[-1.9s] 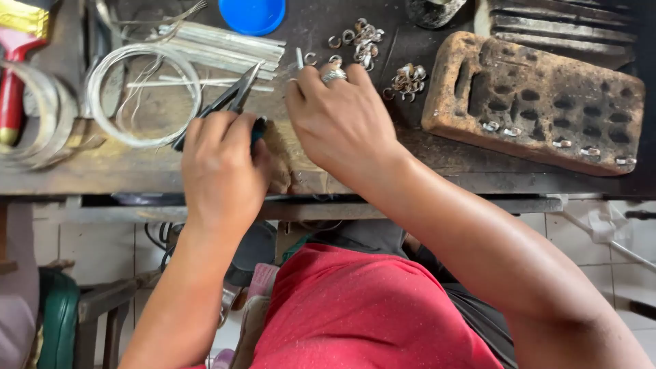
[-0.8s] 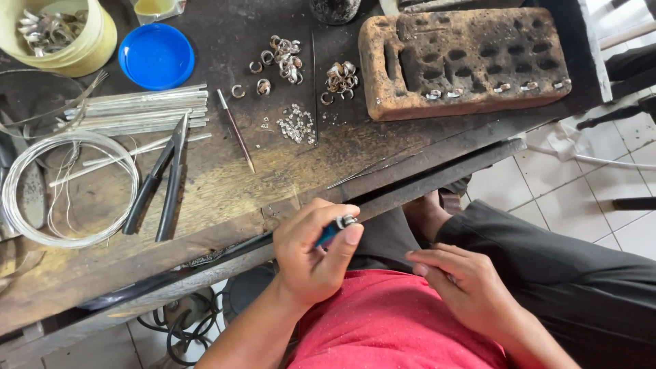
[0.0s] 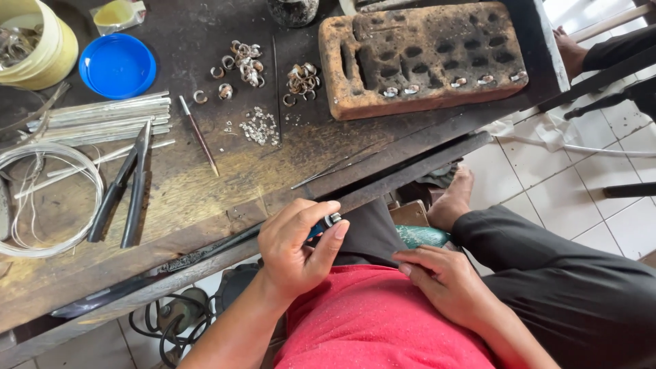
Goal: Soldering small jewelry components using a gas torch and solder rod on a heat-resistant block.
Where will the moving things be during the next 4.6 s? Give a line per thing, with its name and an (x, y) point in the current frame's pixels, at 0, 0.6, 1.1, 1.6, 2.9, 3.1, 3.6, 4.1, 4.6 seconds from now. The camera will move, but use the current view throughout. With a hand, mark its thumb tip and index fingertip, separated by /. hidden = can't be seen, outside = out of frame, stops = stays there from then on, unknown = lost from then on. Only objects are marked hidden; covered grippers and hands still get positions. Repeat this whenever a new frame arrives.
blue lighter: (320, 228) (333, 221) (339, 212) (338, 209) (462, 176) (456, 176) (451, 121) (452, 117) (471, 170)
curved-neck gas torch: hidden hidden hidden (523, 158) (504, 130) (505, 142) (510, 153) (503, 172) (514, 166)
left hand: (344, 224)/(337, 207) (352, 214)/(335, 203) (355, 204)/(339, 194) (356, 201)/(341, 191) (503, 191)/(509, 175) (505, 189)/(485, 186) (467, 110)/(468, 92) (419, 61)/(485, 111) (434, 128)/(511, 169)
right hand: (401, 266)/(391, 257) (450, 146)/(442, 144) (442, 164)/(437, 160) (464, 168)/(465, 165) (506, 214)/(483, 210) (491, 211)/(483, 200) (493, 214)/(487, 201) (491, 230)/(484, 237) (498, 222)/(490, 216)

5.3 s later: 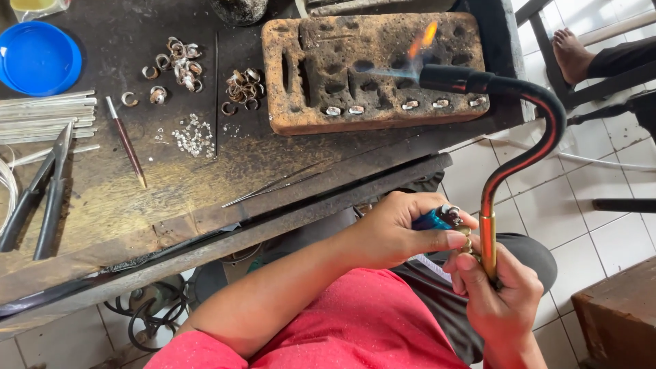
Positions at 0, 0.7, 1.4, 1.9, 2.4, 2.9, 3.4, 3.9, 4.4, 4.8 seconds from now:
blue lighter: (436, 220) (394, 224) (96, 192) (87, 202) stops
curved-neck gas torch: (492, 187) (511, 180) (511, 204) (524, 183) (521, 186) (505, 187) (506, 193) (507, 198) (502, 194) (511, 200)
thin solder rod: (216, 94) (216, 94) (216, 94) (216, 94) (211, 66) (200, 82) (168, 159) (168, 265) (181, 215) (166, 214)
left hand: (462, 238)/(474, 226) (417, 245)/(422, 217) (102, 208)/(63, 178) (212, 141)/(190, 144) (208, 116)/(194, 126) (190, 123)/(191, 128) (130, 201)/(121, 182) (162, 302)/(169, 285) (170, 225)/(178, 214) (161, 218)/(161, 210)
right hand: (467, 256)/(463, 238) (470, 236)/(475, 214) (492, 200)/(489, 208) (489, 218)/(489, 214) (502, 242)/(502, 244) (494, 246)/(492, 237) (494, 249)/(492, 239) (489, 247)/(486, 237) (486, 247)/(485, 240) (496, 251)/(491, 238)

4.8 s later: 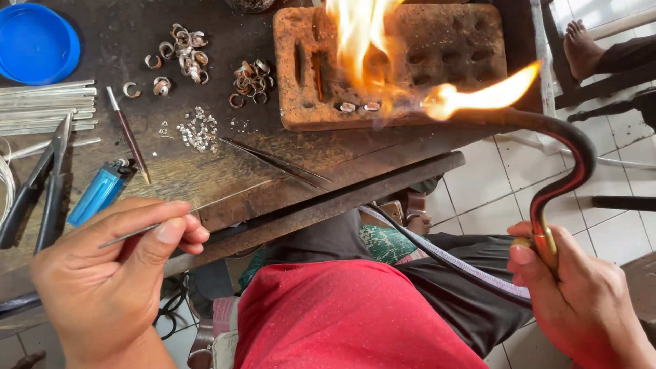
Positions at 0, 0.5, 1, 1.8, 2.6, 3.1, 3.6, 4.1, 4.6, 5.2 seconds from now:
curved-neck gas torch: (540, 200) (528, 200) (544, 206) (523, 213) (522, 213) (506, 192) (513, 211) (519, 215) (512, 214) (533, 221)
thin solder rod: (190, 212) (198, 211) (319, 160) (321, 156) (322, 158) (336, 153) (337, 163) (332, 161) (331, 158) (325, 159)
left hand: (184, 216)/(183, 207) (209, 203)/(213, 197) (315, 178)/(319, 165) (317, 180)/(323, 167) (319, 177)/(326, 166) (325, 175)/(329, 163) (329, 180)/(335, 168) (327, 180)/(331, 168) (325, 179)/(331, 167) (318, 179)/(322, 167)
right hand: (523, 252)/(516, 238) (512, 252)/(520, 253) (517, 257)/(524, 253) (505, 262)/(513, 248) (503, 262)/(513, 262) (500, 246)/(511, 243) (496, 263)/(504, 260) (498, 264)/(502, 262) (493, 267)/(499, 260) (510, 265)/(508, 256)

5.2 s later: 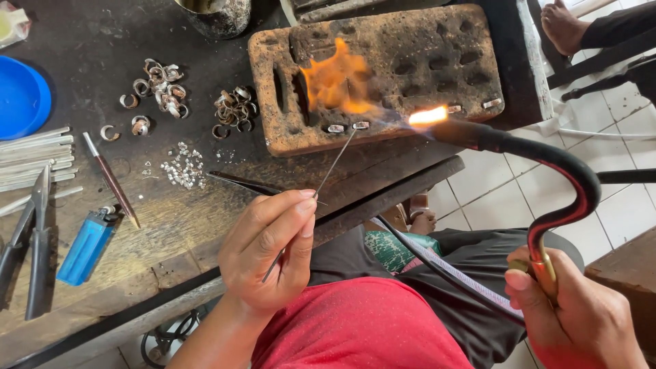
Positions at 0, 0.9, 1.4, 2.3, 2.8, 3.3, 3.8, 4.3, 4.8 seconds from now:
curved-neck gas torch: (539, 228) (523, 224) (559, 224) (526, 225) (520, 223) stops
right hand: (520, 276)/(516, 265) (508, 278)/(519, 274) (531, 275)/(531, 270) (498, 281)/(525, 271) (500, 275)/(516, 279) (501, 277)/(514, 278) (502, 275)/(518, 283) (503, 272)/(512, 267) (501, 269)/(508, 270)

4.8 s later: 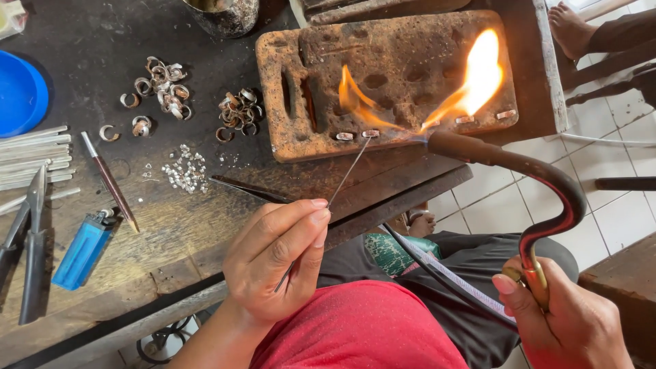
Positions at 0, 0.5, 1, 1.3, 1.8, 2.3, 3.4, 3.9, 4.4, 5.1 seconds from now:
curved-neck gas torch: (530, 235) (529, 234) (526, 234) (570, 233) (536, 230) (524, 231) stops
right hand: (507, 283)/(513, 284) (507, 284)/(517, 282) (508, 285)/(513, 281) (535, 275)/(534, 283) (521, 285)/(519, 279) (508, 287)/(518, 285) (505, 285)/(516, 282) stops

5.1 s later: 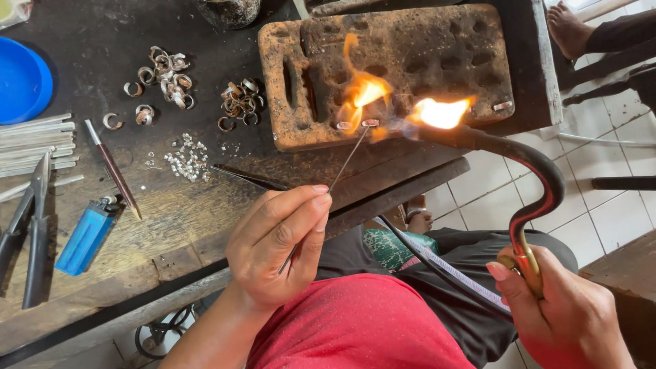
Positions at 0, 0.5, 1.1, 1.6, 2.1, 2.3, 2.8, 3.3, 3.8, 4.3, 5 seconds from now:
right hand: (502, 272)/(511, 268) (503, 273)/(515, 276) (502, 272)/(512, 271) (502, 272)/(514, 275) (506, 272)/(518, 275) (505, 273)/(519, 280) (504, 273)/(513, 267) (505, 273)/(514, 267) (503, 274)/(517, 277) (503, 275)/(522, 282) (504, 274)/(515, 273)

